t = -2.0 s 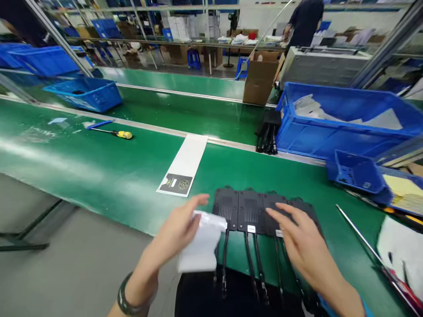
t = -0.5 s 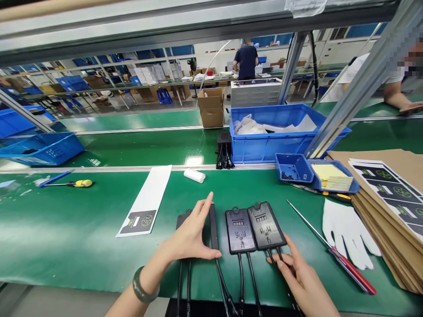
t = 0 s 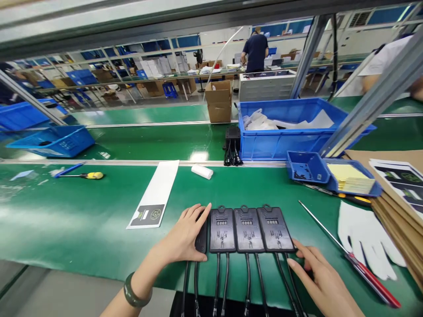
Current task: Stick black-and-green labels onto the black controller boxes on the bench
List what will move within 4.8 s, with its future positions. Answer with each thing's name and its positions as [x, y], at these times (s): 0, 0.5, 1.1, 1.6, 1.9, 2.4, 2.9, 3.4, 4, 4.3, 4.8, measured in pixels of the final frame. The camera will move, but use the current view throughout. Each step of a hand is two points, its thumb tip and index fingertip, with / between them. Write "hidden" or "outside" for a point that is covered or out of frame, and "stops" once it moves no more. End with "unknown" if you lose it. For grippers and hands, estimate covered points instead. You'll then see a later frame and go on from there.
left hand: [204, 260]/[213, 203] [206, 269]/[190, 209] [241, 241]/[246, 237] [235, 195]/[234, 202] [237, 211]/[239, 210] [238, 212]/[240, 210] [238, 212]/[239, 210] [237, 210]/[240, 211] [230, 186]/[229, 195] [202, 199]/[203, 185] [198, 243]/[211, 210]
right hand: [291, 257]/[289, 240] [288, 253]/[290, 234] [278, 235]/[275, 224] [249, 256]/[238, 246] [248, 252]/[235, 247] [248, 252]/[236, 245] [248, 253]/[236, 246] [248, 254]/[236, 246] [250, 258]/[236, 246] [260, 234]/[273, 205] [237, 272]/[222, 264]

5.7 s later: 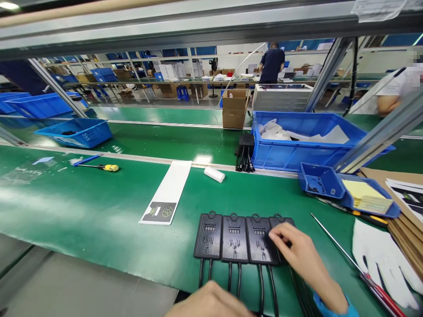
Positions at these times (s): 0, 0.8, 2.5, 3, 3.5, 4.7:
white label backing strip: [168, 192] [167, 190] [285, 129] [284, 133] stops
black-and-green label: [159, 211] [159, 211] [363, 250] [318, 222] [291, 238] [289, 240]
left hand: outside/[265, 310] [167, 218]/[172, 211] [279, 139]/[287, 132] outside/[313, 275] [280, 289]/[280, 261] [284, 296]/[284, 261]
right hand: [271, 233]/[268, 240] [282, 205]/[280, 198] [411, 275]/[419, 276] [336, 207]/[330, 210] [297, 217]/[296, 218] [292, 218]/[293, 220]

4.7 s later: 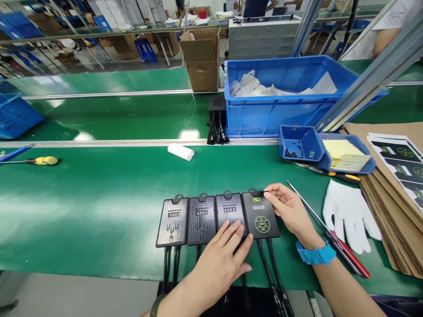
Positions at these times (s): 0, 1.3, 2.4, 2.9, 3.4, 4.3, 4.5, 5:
white sheet of black-and-green labels: [400, 164] [400, 164] outside [236, 252] [151, 224] [144, 215] stops
black-and-green label: hidden hidden hidden outside [224, 266] [229, 218] stops
black-and-green label: hidden hidden hidden [234, 187] [160, 158] [159, 174] stops
black-and-green label: hidden hidden hidden [238, 211] [155, 190] [150, 193] stops
left hand: [252, 268]/[253, 236] [254, 266]/[254, 238] [267, 254]/[274, 231] [229, 249]/[241, 238] [131, 223]/[144, 196] [217, 268]/[217, 240] [221, 274]/[220, 241] [223, 275]/[221, 241]
right hand: [264, 192]/[266, 193] [254, 223]/[254, 192] outside [223, 306]/[205, 287] unknown

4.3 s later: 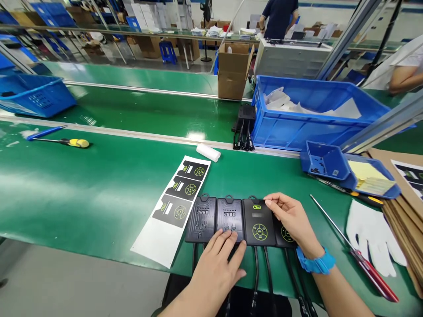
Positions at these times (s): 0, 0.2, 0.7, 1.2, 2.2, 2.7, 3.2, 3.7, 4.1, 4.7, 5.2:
white sheet of black-and-green labels: [174, 208] [174, 208] [174, 208] [174, 208] [163, 202] [183, 284] [178, 270] [130, 211] [135, 208] stops
black-and-green label: [192, 170] [192, 170] [192, 170] [192, 170] [185, 165] [223, 270] [212, 260] [231, 222] stops
black-and-green label: [183, 188] [183, 188] [183, 188] [183, 188] [172, 186] [183, 290] [187, 265] [146, 204] stops
left hand: [242, 270]/[245, 242] [247, 277]/[249, 243] [249, 278]/[250, 243] [249, 282]/[250, 244] [160, 180]/[162, 180] [193, 249]/[214, 234] [205, 220]/[208, 229] [184, 198]/[188, 187] [204, 257]/[211, 242] [216, 270]/[216, 242] [217, 269]/[217, 242]
right hand: [265, 200]/[264, 201] [265, 200]/[264, 202] [263, 201]/[261, 201] [260, 205]/[261, 202] [247, 229]/[239, 222] [231, 230]/[220, 225] [229, 250]/[217, 259] [241, 198]/[242, 200] [235, 202]/[238, 203] stops

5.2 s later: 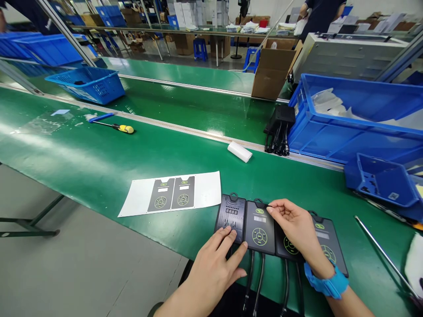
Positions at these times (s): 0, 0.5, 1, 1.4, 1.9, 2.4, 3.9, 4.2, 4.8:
white sheet of black-and-green labels: [172, 194] [172, 194] [164, 200] [207, 215] [193, 188] [184, 186] stops
black-and-green label: [183, 193] [183, 193] [178, 197] [208, 217] [207, 222] [228, 221] stops
white work glove: [416, 262] [416, 262] [416, 262] [416, 262] [416, 262] [416, 262] [416, 262] [416, 262] outside
left hand: [243, 270]/[247, 244] [239, 260]/[246, 243] [184, 192]/[180, 174] [196, 187]/[205, 190] [192, 160]/[198, 162] [212, 245]/[215, 230] [214, 252]/[217, 239] [212, 248]/[218, 239] unknown
right hand: [267, 207]/[268, 208] [267, 208]/[268, 210] [265, 220]/[263, 207] [230, 210]/[216, 197] [234, 216]/[226, 220] [240, 199]/[241, 203] [238, 200]/[240, 205] [241, 202]/[244, 191] outside

